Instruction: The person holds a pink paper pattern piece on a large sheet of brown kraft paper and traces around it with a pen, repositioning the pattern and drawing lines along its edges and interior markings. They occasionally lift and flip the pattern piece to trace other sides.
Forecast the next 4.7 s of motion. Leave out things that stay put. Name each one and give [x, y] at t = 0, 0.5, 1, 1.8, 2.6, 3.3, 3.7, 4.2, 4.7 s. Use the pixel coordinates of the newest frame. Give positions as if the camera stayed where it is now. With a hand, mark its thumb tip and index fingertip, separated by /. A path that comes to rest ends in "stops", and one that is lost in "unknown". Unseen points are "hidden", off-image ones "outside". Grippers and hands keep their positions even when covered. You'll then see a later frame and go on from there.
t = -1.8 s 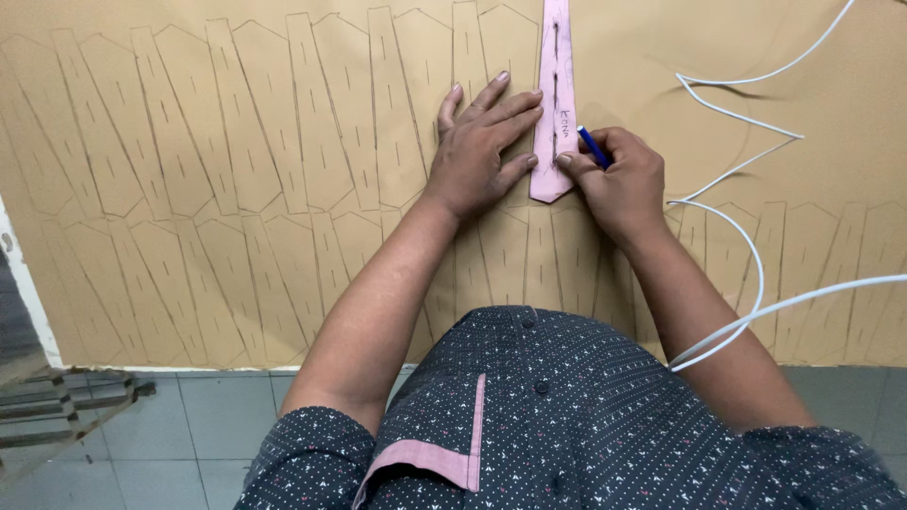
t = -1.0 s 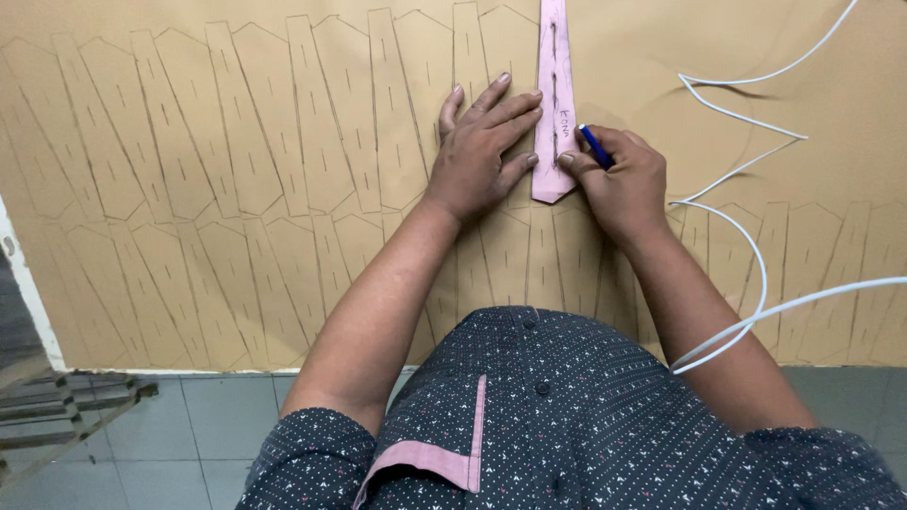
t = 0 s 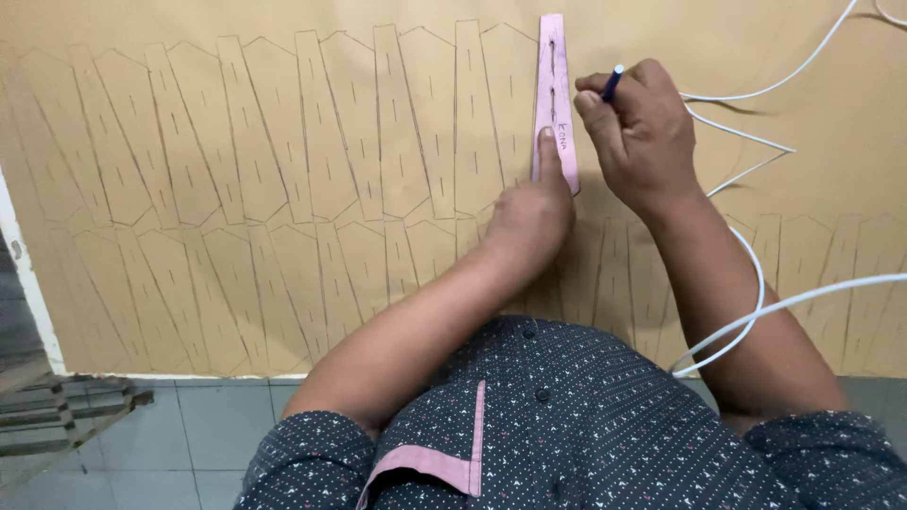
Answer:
pink paper pattern piece: [554, 113] [553, 86] [560, 107] [557, 118] stops
blue pen: [611, 85] [558, 89] outside [623, 179] [581, 226] [589, 182] [612, 128] [598, 101] [590, 72]
left hand: [560, 189]/[537, 138] [550, 193]/[556, 147] [553, 175]/[563, 140] [540, 193]/[547, 114] [535, 167]/[542, 136] stops
right hand: [586, 99]/[588, 88] [538, 106]/[552, 102] [564, 0]/outside [602, 178]/[609, 175] [557, 229]/[560, 219] [567, 177]/[574, 166] [587, 126]/[595, 115] [575, 100]/[584, 93] [572, 66]/[580, 65]

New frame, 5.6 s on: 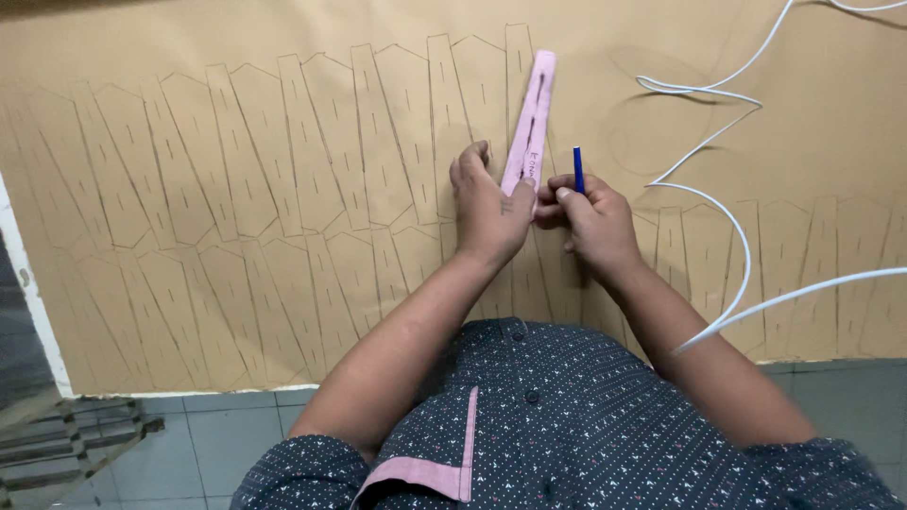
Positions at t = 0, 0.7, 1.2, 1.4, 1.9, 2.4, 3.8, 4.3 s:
pink paper pattern piece: [531, 136] [571, 104] [565, 114] [564, 115] stops
blue pen: [578, 176] [629, 137] [611, 145] [608, 148] [605, 153] [605, 153] [606, 161] [606, 139]
left hand: [522, 179]/[481, 139] [554, 169]/[548, 97] [554, 169]/[549, 116] [554, 171]/[547, 116] [551, 173]/[545, 123] [559, 177]/[545, 122] [557, 176]/[550, 119] [556, 186]/[568, 145]
right hand: [565, 190]/[553, 188] [590, 156]/[596, 156] [578, 166]/[595, 158] [574, 168]/[588, 161] [573, 172]/[588, 165] [574, 171]/[589, 147] [574, 174]/[586, 151] [592, 153]/[592, 142]

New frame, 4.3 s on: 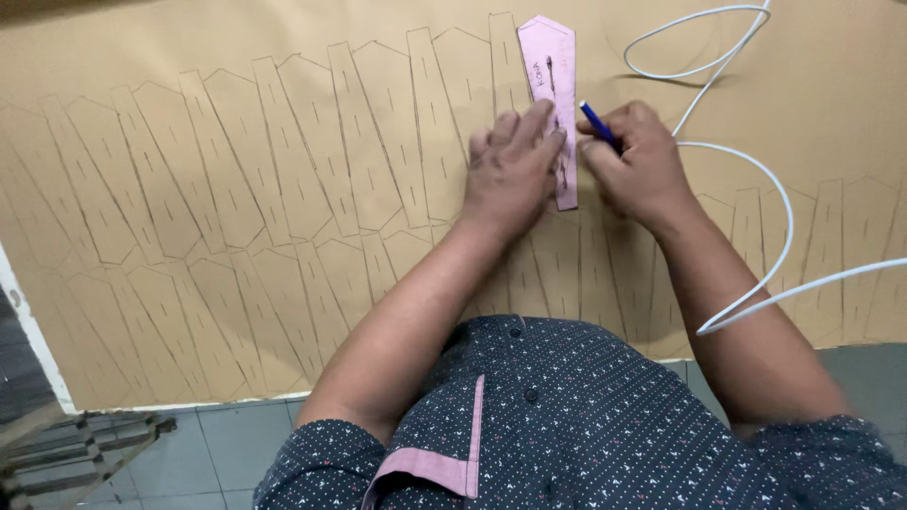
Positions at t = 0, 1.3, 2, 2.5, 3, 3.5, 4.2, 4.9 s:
blue pen: [599, 126] outside [623, 21] [625, 216] [601, 230] [606, 180] [609, 161] [596, 164]
left hand: [550, 176]/[561, 133] [568, 173]/[564, 154] [558, 172]/[564, 149] [561, 185]/[567, 129] [550, 162]/[559, 138] [547, 147]/[554, 139] [546, 153]/[540, 142] [547, 157]/[539, 145]
right hand: [586, 141]/[586, 130] [548, 3]/[555, 5] [604, 25]/[611, 27] [604, 216]/[610, 207] [582, 230]/[586, 220] [587, 176]/[590, 168] [588, 159]/[593, 147] [575, 162]/[581, 151]

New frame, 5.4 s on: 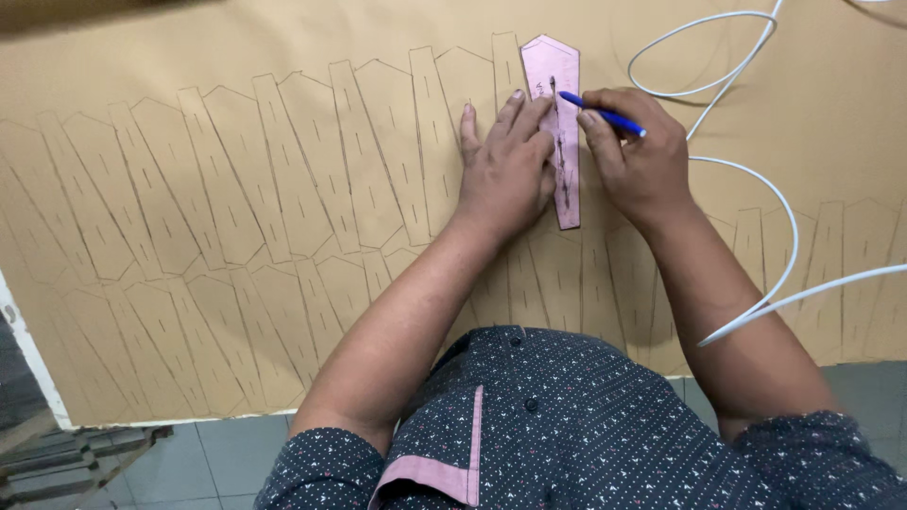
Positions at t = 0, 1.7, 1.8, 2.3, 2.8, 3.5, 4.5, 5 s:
pink paper pattern piece: [558, 129] [623, 203] [623, 203] [519, 104] [493, 108] [512, 86] [577, 122] [577, 122]
blue pen: [605, 115] [661, 207] [658, 206] [658, 223] [568, 113] [648, 189] [617, 149] [617, 148]
left hand: [544, 165]/[544, 149] outside [599, 408]/[607, 376] [543, 179]/[497, 135] [490, 181]/[461, 155] [509, 158]/[502, 136] [555, 179]/[559, 124] [559, 177]/[559, 126]
right hand: [584, 113]/[590, 97] [660, 219]/[672, 200] [659, 219]/[671, 202] [656, 233]/[669, 214] [553, 137]/[540, 94] [627, 203]/[612, 199] [591, 172]/[605, 156] [590, 170]/[604, 154]

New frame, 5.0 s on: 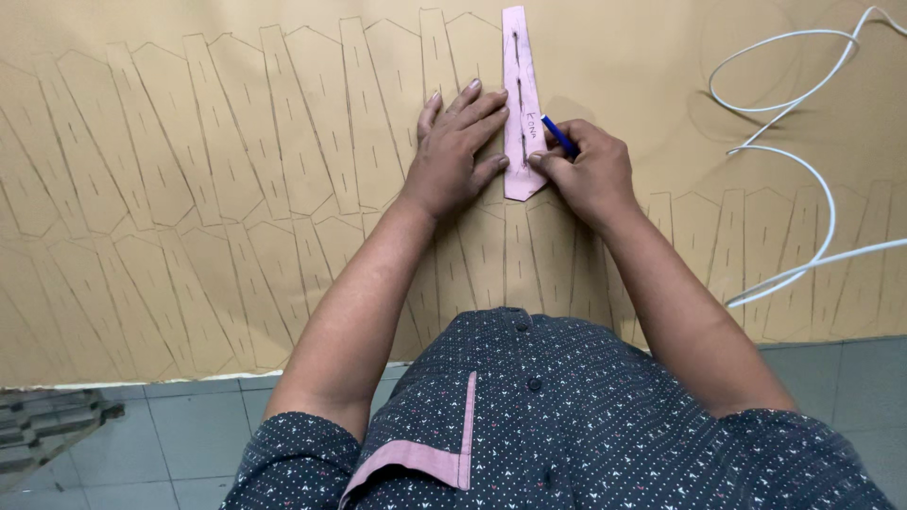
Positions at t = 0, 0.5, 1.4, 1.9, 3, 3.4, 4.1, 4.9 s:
blue pen: [560, 136] [560, 139] [557, 142] [548, 85] outside [567, 14] [590, 190] [569, 178]
left hand: [505, 162]/[506, 112] [502, 165]/[506, 120] [507, 168]/[515, 125] [535, 192]/[523, 148] [524, 182]/[531, 157] [523, 189]/[525, 159] [503, 173]/[518, 127] [506, 167]/[508, 142]
right hand: [534, 156]/[548, 142] [535, 159]/[548, 133] [536, 159]/[548, 137] [524, 99]/[532, 89] outside [545, 20]/[550, 14] [569, 188]/[574, 184] [549, 179]/[552, 171]

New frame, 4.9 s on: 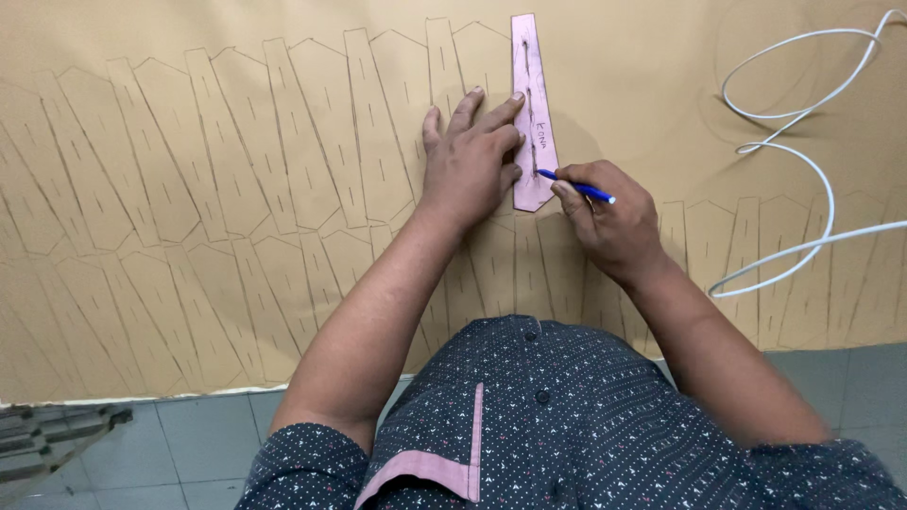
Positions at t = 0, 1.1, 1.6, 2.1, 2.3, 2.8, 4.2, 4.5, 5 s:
pink paper pattern piece: [533, 118] [535, 121] [536, 123] [516, 127] [529, 121] [570, 109] [556, 108] stops
blue pen: [578, 186] [570, 121] [565, 74] [593, 173] [577, 186] [627, 131] [590, 137] stops
left hand: [513, 173]/[514, 148] [513, 176]/[519, 152] [515, 180]/[517, 153] [534, 181]/[504, 142] [523, 170]/[515, 146] [546, 135]/[551, 67] [545, 162]/[536, 99] [546, 163]/[536, 101] [546, 164]/[549, 110]
right hand: [557, 187]/[561, 179] [548, 117]/[555, 111] [544, 73]/[552, 66] [580, 171]/[560, 173] [565, 185]/[546, 185] [594, 154]/[591, 151] [565, 154]/[582, 134] [566, 155]/[578, 124] [565, 155]/[577, 128]

